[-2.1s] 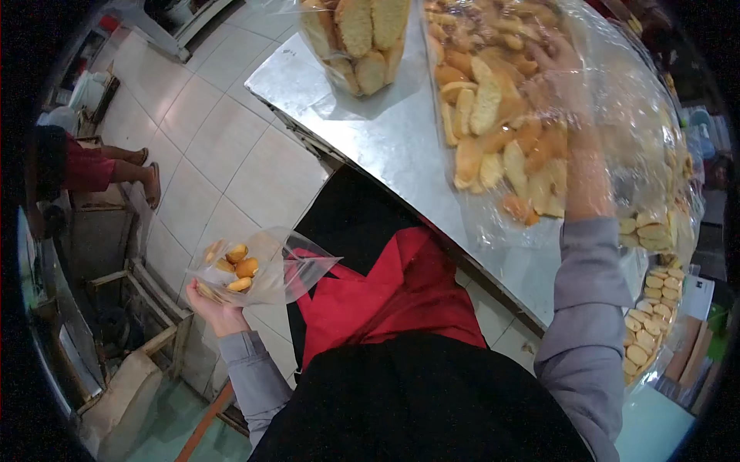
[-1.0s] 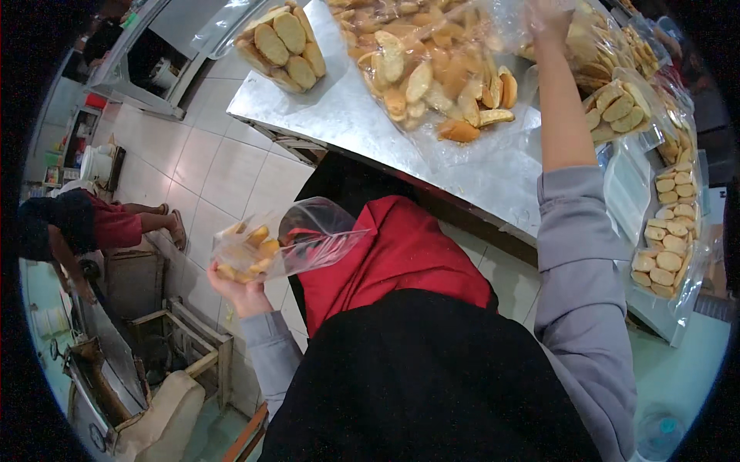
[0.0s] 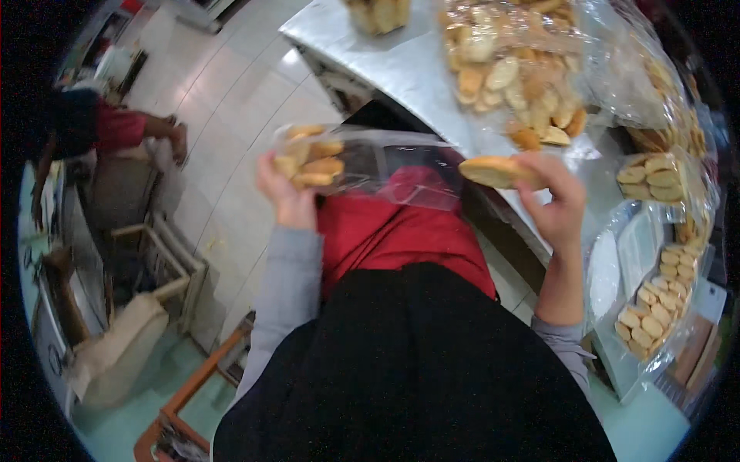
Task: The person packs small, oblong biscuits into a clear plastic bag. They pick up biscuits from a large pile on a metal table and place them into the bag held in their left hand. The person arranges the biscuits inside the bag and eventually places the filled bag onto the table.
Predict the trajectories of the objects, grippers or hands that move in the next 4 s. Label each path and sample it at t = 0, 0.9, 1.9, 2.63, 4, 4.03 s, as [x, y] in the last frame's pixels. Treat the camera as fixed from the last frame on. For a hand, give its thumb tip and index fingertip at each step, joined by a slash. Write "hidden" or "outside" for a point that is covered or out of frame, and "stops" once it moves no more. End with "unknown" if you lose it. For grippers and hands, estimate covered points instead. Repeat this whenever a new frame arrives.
golden oblong biscuits: [497, 173] [361, 191] [359, 192] [371, 174] [371, 191] [370, 191]
left hand: [268, 152]/[280, 147] [339, 186]/[324, 178] [334, 188]/[319, 173] [344, 178]/[331, 176] [347, 185]/[336, 180] [348, 185]/[336, 180]
right hand: [519, 181]/[522, 155] [382, 191]/[367, 185] [378, 201]/[364, 180] [369, 215]/[358, 197] [374, 202]/[376, 191] [374, 202]/[377, 190]

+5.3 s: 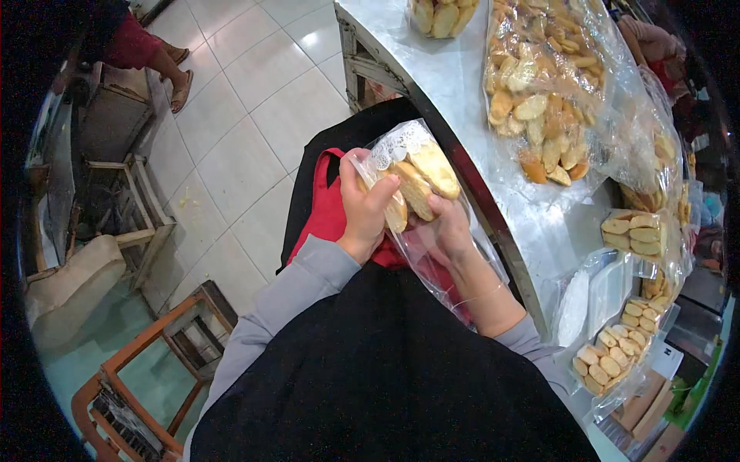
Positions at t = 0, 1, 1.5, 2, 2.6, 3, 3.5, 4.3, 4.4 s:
golden oblong biscuits: [414, 191] [421, 192] [408, 217] [401, 206] hidden hidden hidden hidden hidden
left hand: [393, 176]/[371, 153] [408, 184]/[384, 154] [415, 204]/[407, 163] [413, 204]/[406, 155] [418, 174]/[407, 149] [409, 193]/[394, 163] [412, 215]/[396, 169] [397, 229]/[399, 199] [399, 221]/[404, 194]
right hand: [429, 196]/[413, 169] [438, 225]/[420, 178] [426, 241]/[414, 209] [423, 225]/[421, 200] [471, 212]/[437, 182] [451, 215]/[425, 187] [442, 235]/[427, 203] [431, 251]/[416, 231] [426, 259]/[410, 232]

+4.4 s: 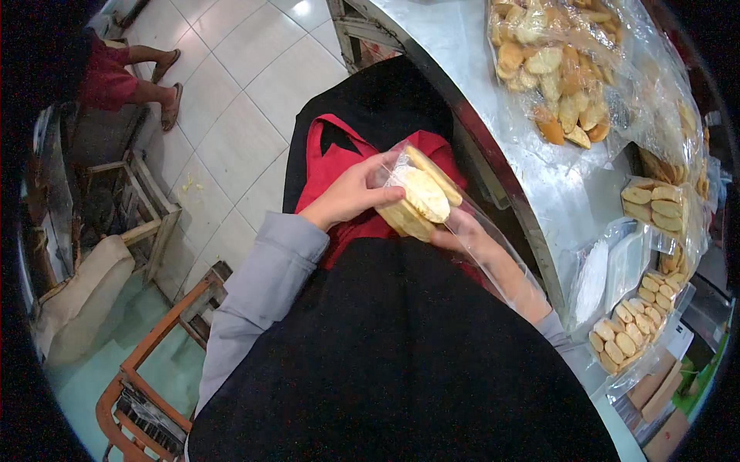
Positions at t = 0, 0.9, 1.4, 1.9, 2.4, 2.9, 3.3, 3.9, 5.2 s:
left hand: [401, 190]/[406, 159] [405, 182]/[408, 141] [402, 168]/[406, 130] [411, 173]/[410, 143] [406, 170]/[406, 139] [359, 143]/[369, 124] [366, 152]/[371, 131] [409, 129]/[380, 111] [236, 123]/[268, 92]
right hand: [433, 231]/[415, 201] [422, 216]/[412, 199] [429, 211]/[410, 186] [451, 216]/[427, 196] [437, 202]/[414, 192] [455, 178]/[426, 164] [455, 186]/[425, 166] [430, 157]/[416, 133] [584, 92]/[588, 75]

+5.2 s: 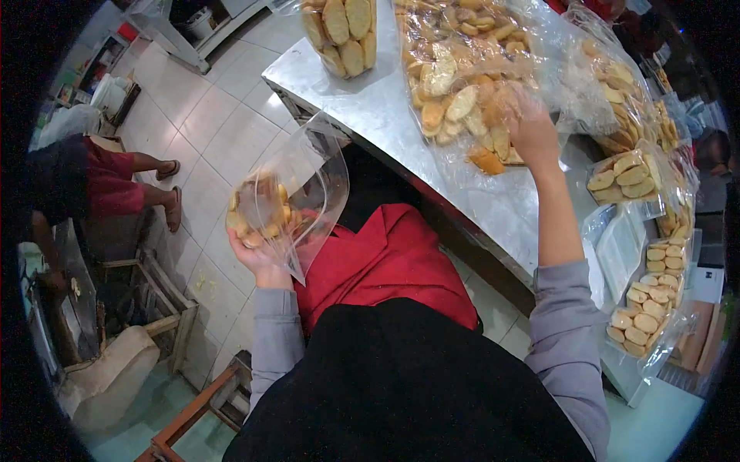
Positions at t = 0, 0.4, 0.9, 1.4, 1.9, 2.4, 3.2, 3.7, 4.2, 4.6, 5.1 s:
handful of oblong biscuits: hidden hidden hidden hidden [480, 183] [400, 238] [357, 232] hidden hidden hidden hidden
right hand: [509, 114]/[508, 95] [505, 117]/[492, 99] [443, 108]/[450, 89] [469, 129]/[467, 94] [476, 192]/[487, 154] [412, 255]/[391, 220] [371, 230]/[355, 206] [498, 160]/[495, 151] [462, 71]/[447, 59] [465, 94]/[449, 72] [498, 172]/[485, 132]

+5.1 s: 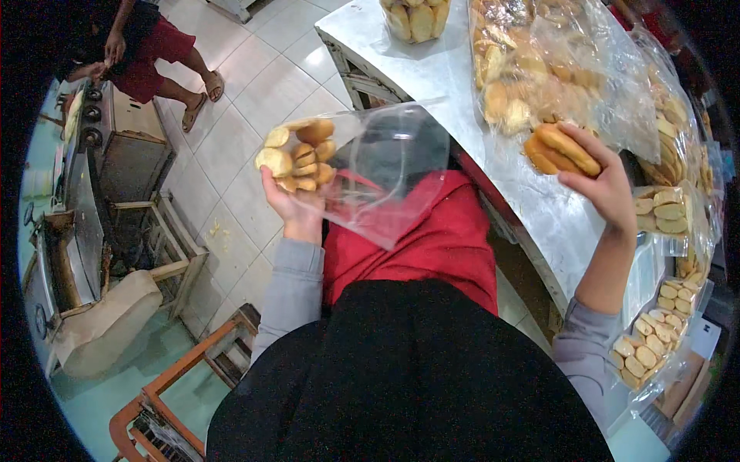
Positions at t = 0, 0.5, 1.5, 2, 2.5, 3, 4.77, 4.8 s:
stack of golden-brown biscuits: [563, 151] [411, 188] [438, 246] [421, 252] [421, 250] hidden hidden hidden
left hand: [265, 166]/[297, 141] [319, 167]/[338, 148] [397, 176]/[412, 188] [394, 184]/[409, 191] [396, 187]/[408, 181] [391, 184]/[407, 193] [372, 175]/[392, 173] [373, 175]/[392, 171]
right hand: [558, 175]/[553, 131] [417, 210]/[404, 175] [443, 255]/[441, 218] [433, 271]/[425, 231] [427, 264]/[428, 239] [425, 263]/[417, 243] [467, 254]/[460, 232] [462, 254]/[455, 231]

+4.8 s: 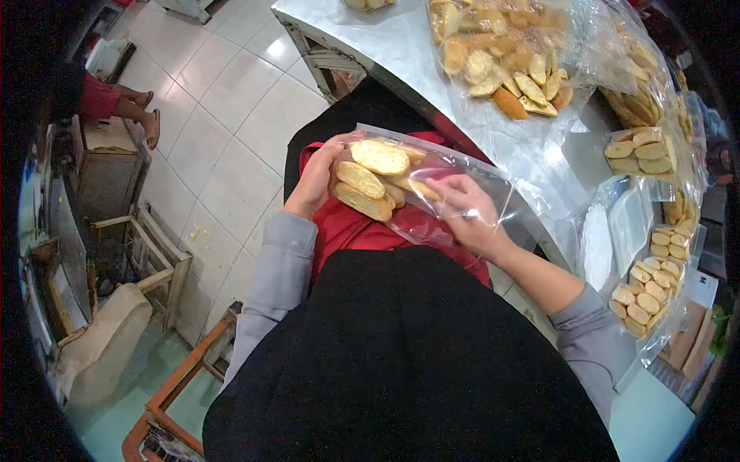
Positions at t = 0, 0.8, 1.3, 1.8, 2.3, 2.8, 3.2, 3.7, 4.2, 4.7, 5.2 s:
small pale oblong biscuit: hidden hidden hidden hidden hidden hidden hidden [470, 176] [397, 192] [393, 205] hidden
left hand: [339, 139]/[358, 134] [353, 174]/[357, 143] [353, 179]/[364, 146] [351, 163]/[370, 142] [380, 148]/[398, 120] [230, 135]/[258, 108] [241, 142]/[271, 117] [295, 134]/[317, 109] [329, 163]/[354, 130] [352, 159]/[376, 136] [376, 157]/[387, 136]
right hand: [440, 206]/[430, 184] [394, 209]/[389, 207] [386, 205]/[384, 199] [407, 183]/[386, 194] [489, 184]/[466, 178] [527, 55]/[521, 38] [530, 48]/[523, 30] [491, 166]/[480, 153] [406, 200]/[402, 180] [401, 188]/[405, 191] [417, 199]/[429, 193]

